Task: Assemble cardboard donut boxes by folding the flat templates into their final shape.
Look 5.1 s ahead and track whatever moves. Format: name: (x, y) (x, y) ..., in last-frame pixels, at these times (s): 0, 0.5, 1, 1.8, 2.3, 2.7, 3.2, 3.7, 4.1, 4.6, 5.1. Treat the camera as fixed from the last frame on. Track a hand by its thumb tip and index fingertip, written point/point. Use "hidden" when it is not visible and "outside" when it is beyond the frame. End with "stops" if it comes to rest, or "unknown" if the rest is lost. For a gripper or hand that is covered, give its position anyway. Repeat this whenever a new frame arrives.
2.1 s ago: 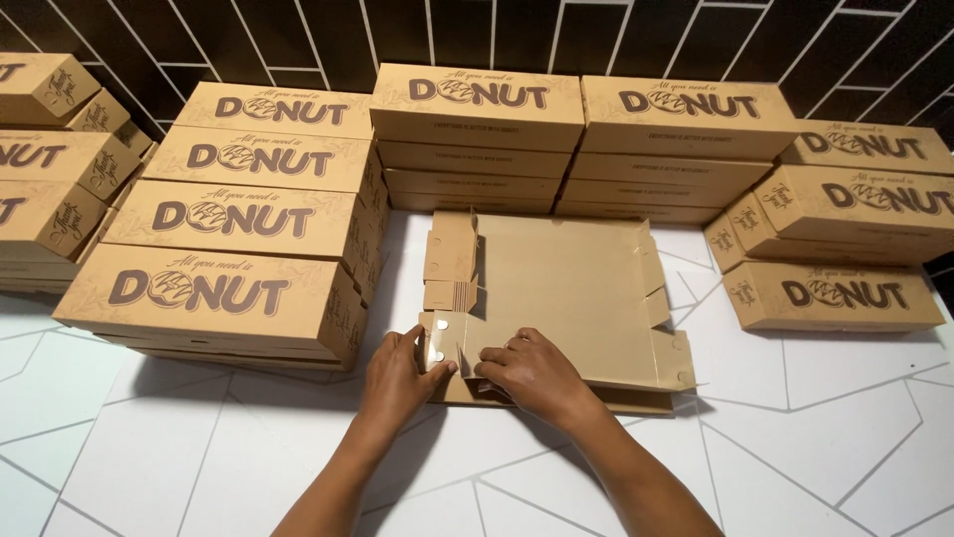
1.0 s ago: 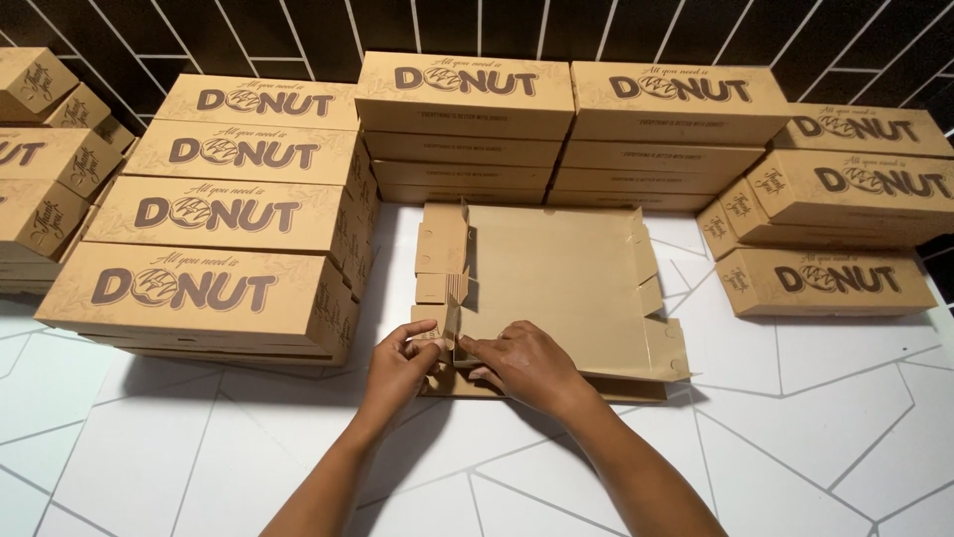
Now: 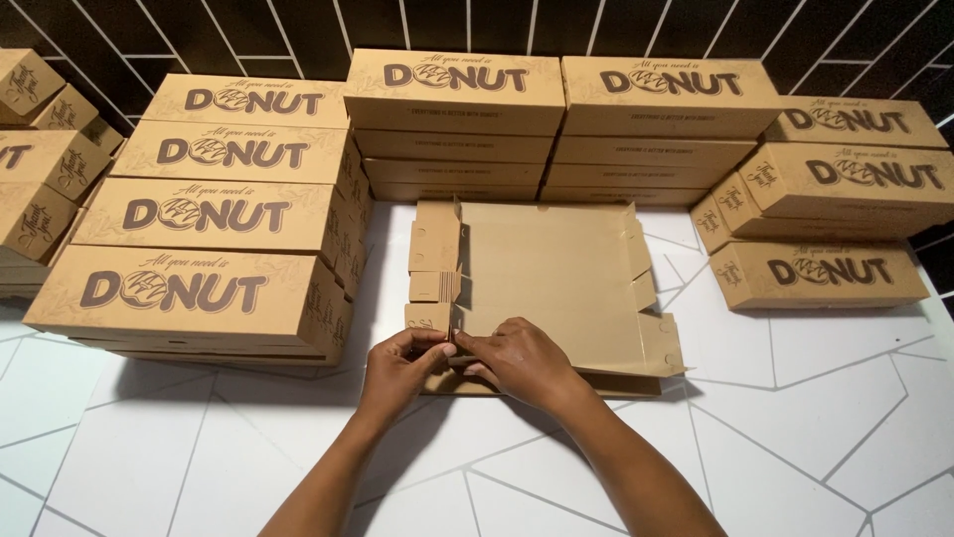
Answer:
cardboard donut box template: (543, 291) (548, 288) (544, 290) (550, 283) (549, 281) (537, 276) (512, 276) (510, 273) (512, 274) (520, 279) (525, 280)
left hand: (453, 347)/(446, 336) (448, 350)/(460, 325) (503, 363)/(504, 353) (496, 372)/(499, 364) (462, 357)/(450, 354) (433, 339)/(433, 336) (549, 381)/(553, 351) (606, 360)/(585, 367) (603, 342)/(586, 343) (592, 341)/(592, 318) (584, 365)/(594, 326)
right hand: (472, 369)/(455, 337) (501, 381)/(489, 367) (545, 391)/(540, 380) (534, 380)/(530, 376) (529, 361)/(529, 364) (609, 370)/(608, 361) (586, 372)/(576, 363) (628, 355)/(616, 322) (635, 320)/(629, 294) (622, 340)/(616, 335) (615, 344)/(612, 342)

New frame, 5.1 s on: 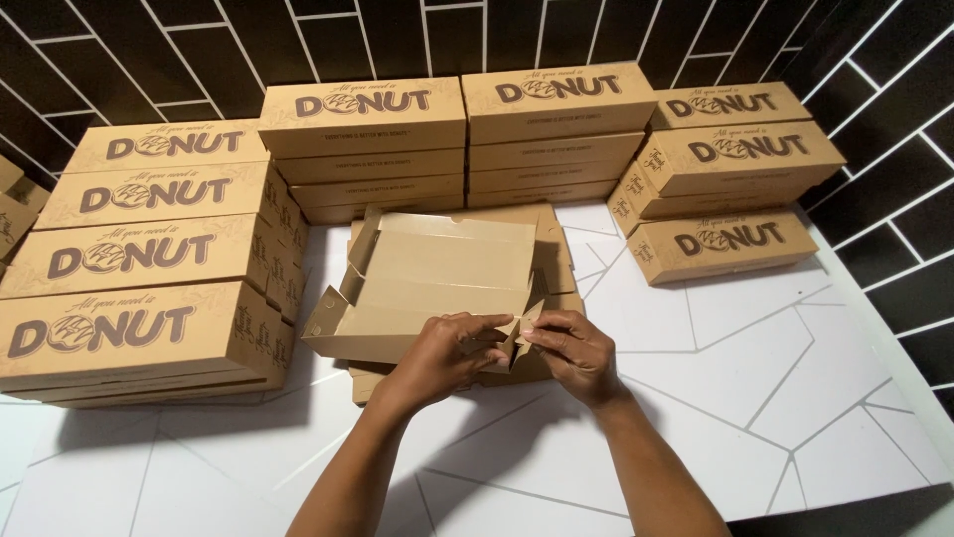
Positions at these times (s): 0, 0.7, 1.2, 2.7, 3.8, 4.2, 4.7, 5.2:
left hand: (501, 359)/(508, 321) (507, 366)/(510, 340) (512, 365)/(517, 345) (401, 390)/(379, 374) (396, 375)/(377, 370) (396, 378)/(376, 369) (380, 347)/(381, 337) (365, 353)/(352, 319)
right hand: (529, 335)/(523, 334) (524, 344)/(520, 345) (524, 344)/(517, 336) (529, 359)/(545, 339) (533, 355)/(550, 346) (529, 357)/(548, 357) (542, 324)/(543, 330) (539, 329)/(545, 319)

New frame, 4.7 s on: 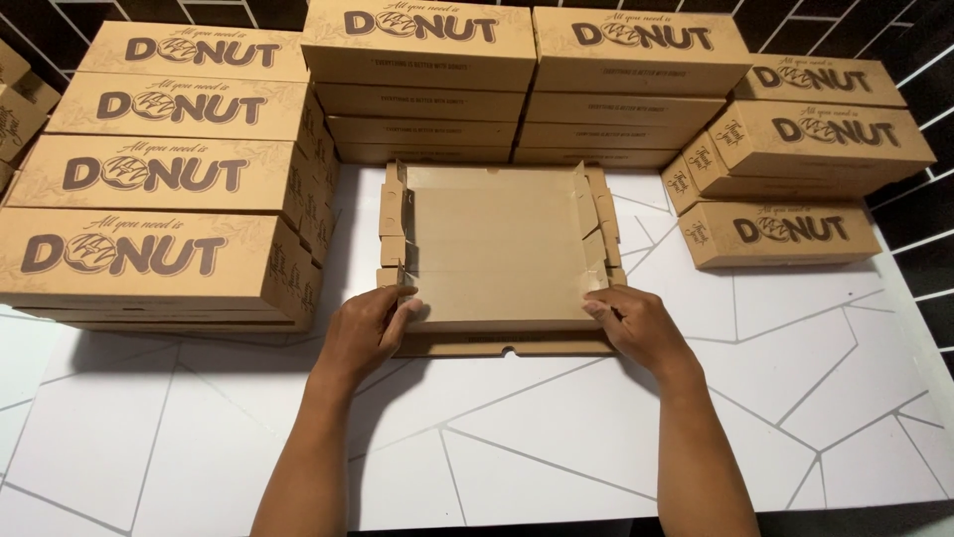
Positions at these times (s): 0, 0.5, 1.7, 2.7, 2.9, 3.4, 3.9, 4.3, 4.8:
cardboard donut box template: (496, 248) (494, 251) (519, 263) (510, 258) (507, 259) (506, 260) (510, 259) stops
left hand: (413, 303)/(412, 292) (396, 308)/(384, 270) (395, 280)/(398, 282) (393, 274)/(396, 272) stops
right hand: (586, 299)/(583, 304) (581, 303)/(587, 293) (410, 272)/(421, 264) (403, 273)/(417, 272) (396, 278)/(411, 280) (399, 275)/(418, 284) (426, 277)/(440, 284) stops

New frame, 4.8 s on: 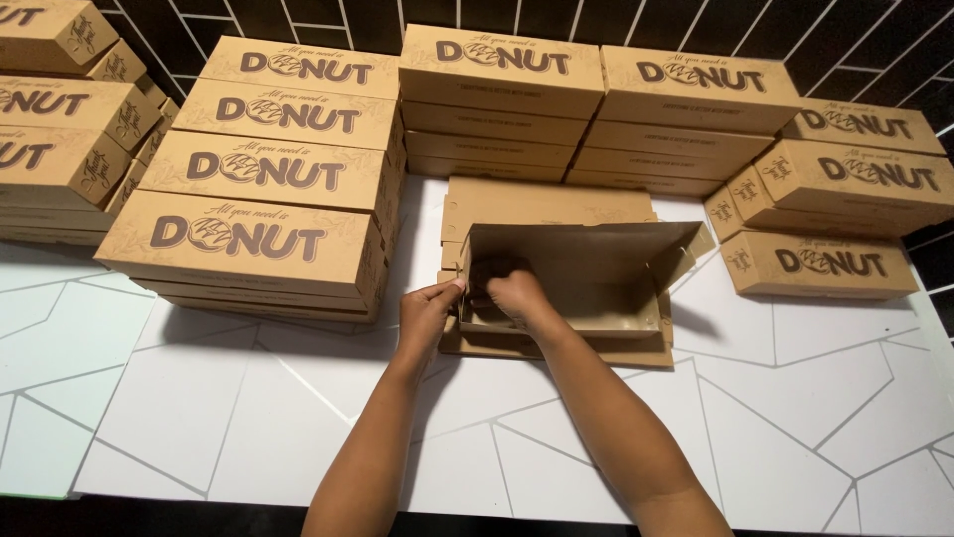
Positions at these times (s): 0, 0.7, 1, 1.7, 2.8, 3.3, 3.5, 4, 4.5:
cardboard donut box template: (569, 279) (570, 275) (569, 286) (571, 283) (540, 240) (545, 241) (547, 240) (546, 233) (542, 230)
left hand: (464, 283)/(461, 278) (462, 284)/(459, 278) (462, 283)/(459, 277) (460, 277)/(455, 268) (447, 269)/(415, 246) (482, 321)/(491, 314) (487, 324)/(493, 320) (493, 323)/(497, 323) (495, 320)/(498, 325)
right hand: (483, 290)/(496, 298) (485, 289)/(498, 295) (455, 291)/(462, 290) (503, 292)/(509, 304) (507, 340)/(507, 334) (501, 342)/(521, 349) (497, 339)/(520, 349) (492, 346)/(522, 349) (497, 340)/(521, 348)

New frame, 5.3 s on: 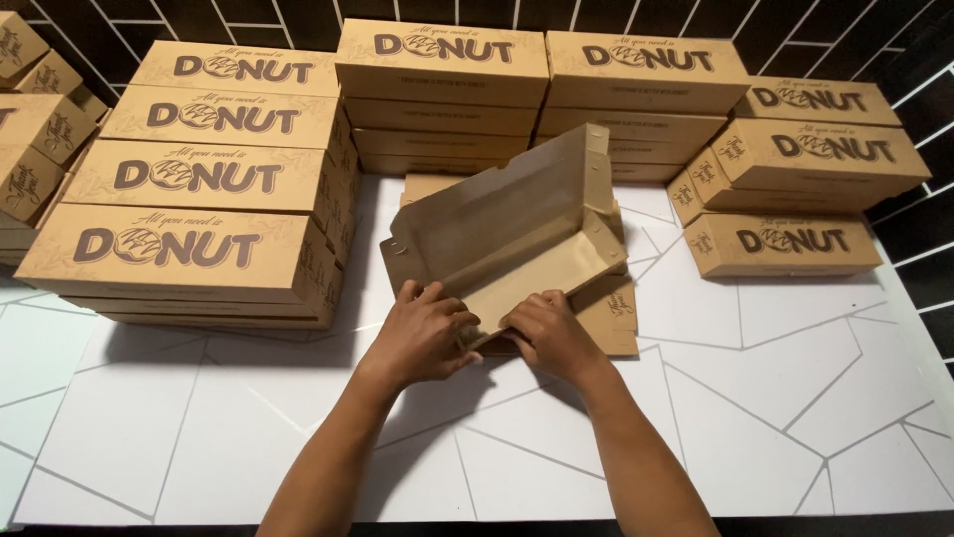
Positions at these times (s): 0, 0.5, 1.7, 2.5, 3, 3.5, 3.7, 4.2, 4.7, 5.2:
cardboard donut box template: (510, 242) (492, 251) (471, 247) (471, 259) (468, 263) (474, 264) (474, 267) (477, 273) (495, 258) (515, 226)
left hand: (471, 357)/(470, 327) (477, 338)/(475, 318) (567, 338)/(576, 304) (567, 316)/(553, 304) (550, 299)/(544, 297) (554, 303)/(554, 281) (556, 304)/(555, 282) (560, 315)/(558, 298) (573, 327)/(556, 327) (545, 318)/(542, 314)
right hand: (510, 335)/(504, 329) (521, 322)/(523, 315) (579, 266)/(574, 244) (574, 275)/(560, 276) (577, 276)/(563, 270) (576, 291)/(585, 281) (572, 289)/(585, 280) (571, 298)/(575, 281) (581, 279)/(589, 278) (592, 272)/(587, 274)

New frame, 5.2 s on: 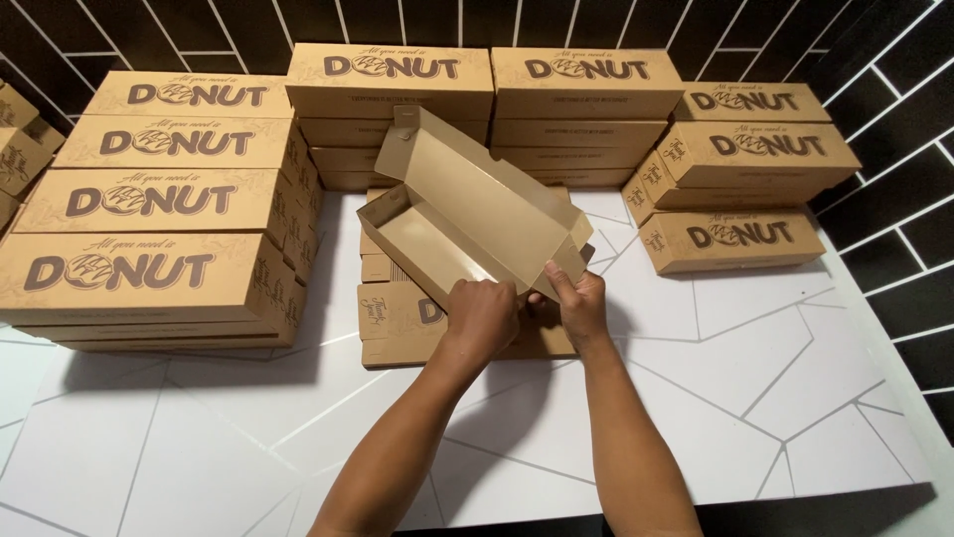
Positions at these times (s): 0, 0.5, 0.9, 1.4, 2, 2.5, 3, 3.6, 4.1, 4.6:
cardboard donut box template: (471, 224) (465, 227) (455, 235) (456, 241) (472, 261) (474, 267) (471, 279) (477, 267) stops
left hand: (505, 310)/(502, 306) (511, 307)/(506, 307) (513, 303)/(504, 306) (523, 312)/(516, 289) (445, 256)/(437, 265) (379, 269)/(375, 273) (376, 298)/(376, 289) (335, 270)/(347, 261) (425, 305)/(427, 277) (433, 296)/(440, 273)
right hand: (543, 262)/(539, 264) (534, 263)/(532, 270) (526, 271)/(525, 275) (539, 267)/(544, 271) (578, 258)/(599, 266) (563, 274)/(567, 275) (574, 296)/(569, 283) (626, 260)/(616, 248) (539, 300)/(534, 273) (464, 291)/(462, 285)

